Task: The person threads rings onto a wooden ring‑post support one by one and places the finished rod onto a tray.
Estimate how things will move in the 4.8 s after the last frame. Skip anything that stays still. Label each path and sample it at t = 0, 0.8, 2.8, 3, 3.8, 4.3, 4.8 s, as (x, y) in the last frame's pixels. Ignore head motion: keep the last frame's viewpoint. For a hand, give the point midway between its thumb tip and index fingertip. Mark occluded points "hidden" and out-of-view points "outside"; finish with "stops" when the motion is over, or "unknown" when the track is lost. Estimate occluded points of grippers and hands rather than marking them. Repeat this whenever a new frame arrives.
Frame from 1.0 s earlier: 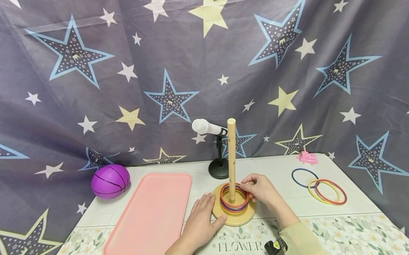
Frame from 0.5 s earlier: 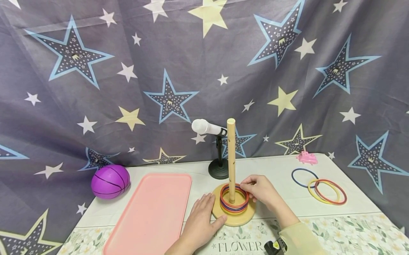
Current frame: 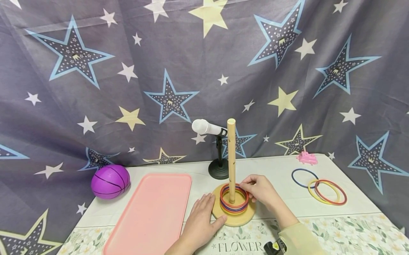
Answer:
right hand: (236, 185) (248, 177) (314, 174) (317, 177) (316, 178) stops

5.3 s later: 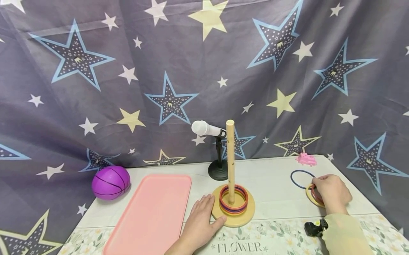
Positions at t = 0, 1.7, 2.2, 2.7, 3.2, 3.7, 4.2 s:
blue plastic ring: (304, 179) (289, 168) (283, 159) (276, 152) (270, 147) (266, 140) (262, 132)
right hand: (312, 184) (298, 166) (290, 156) (284, 149) (277, 145) (273, 137) (269, 128)

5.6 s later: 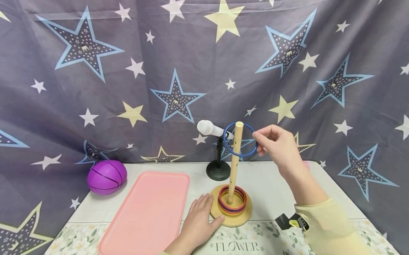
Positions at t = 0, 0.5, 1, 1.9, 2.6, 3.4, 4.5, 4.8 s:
blue plastic ring: (240, 140) (238, 152) (236, 165) (234, 182) (234, 193) (233, 196) stops
right hand: (250, 136) (245, 148) (243, 161) (240, 176) (238, 186) stops

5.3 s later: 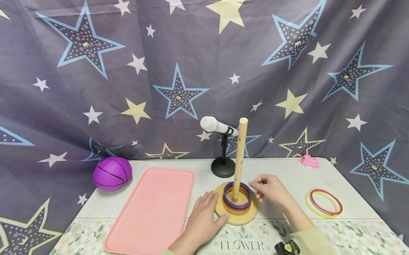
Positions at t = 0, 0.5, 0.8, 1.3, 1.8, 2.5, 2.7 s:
right hand: (246, 184) (267, 182) (284, 183) (307, 182) (323, 185) (327, 196) (326, 197)

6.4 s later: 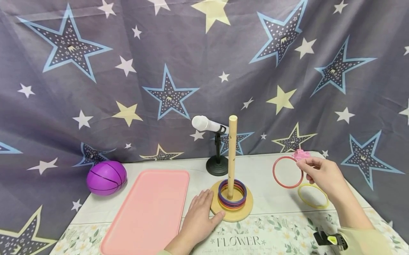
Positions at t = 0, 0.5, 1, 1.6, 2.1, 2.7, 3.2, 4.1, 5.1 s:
red plastic ring: (288, 172) (274, 162) (265, 152) (253, 139) (244, 133) (237, 132) (235, 140) (235, 158) (235, 178)
right hand: (292, 164) (279, 152) (270, 141) (260, 129) (252, 124) (246, 125) (243, 133) (242, 150) (239, 169)

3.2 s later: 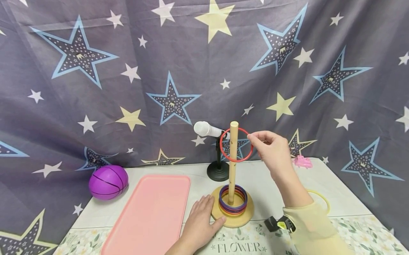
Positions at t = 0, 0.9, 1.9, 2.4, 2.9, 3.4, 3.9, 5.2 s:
red plastic ring: (236, 145) (236, 163) (236, 182) (233, 191) (234, 195) stops
right hand: (244, 137) (243, 155) (240, 173) (236, 180) (236, 185) stops

